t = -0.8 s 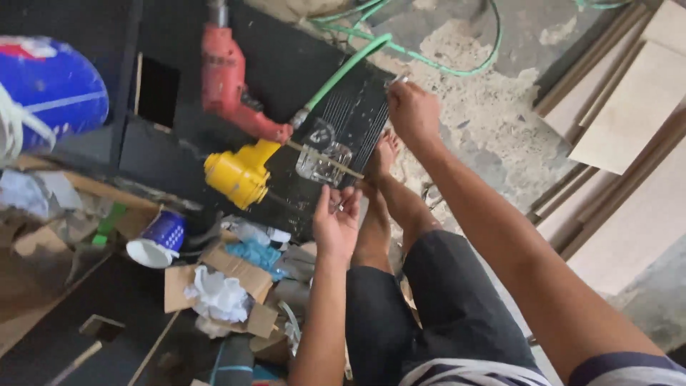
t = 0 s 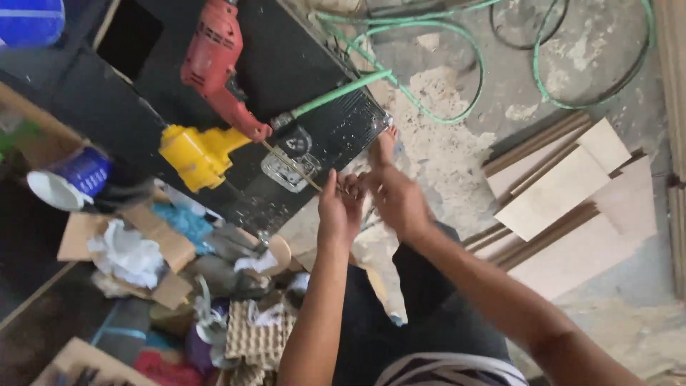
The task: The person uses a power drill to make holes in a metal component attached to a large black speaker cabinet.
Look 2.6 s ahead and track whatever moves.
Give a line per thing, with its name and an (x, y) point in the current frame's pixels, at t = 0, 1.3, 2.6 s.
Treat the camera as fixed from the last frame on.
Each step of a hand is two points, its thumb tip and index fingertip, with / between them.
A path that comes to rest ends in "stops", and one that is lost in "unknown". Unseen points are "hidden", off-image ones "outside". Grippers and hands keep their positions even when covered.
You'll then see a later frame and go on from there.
small metal rivets: (348, 192) (367, 157) hidden
left hand: (329, 170)/(341, 185) (354, 145)/(360, 133) (386, 91)/(383, 90)
right hand: (370, 185)/(368, 182) (376, 143)/(368, 139) (384, 103)/(385, 106)

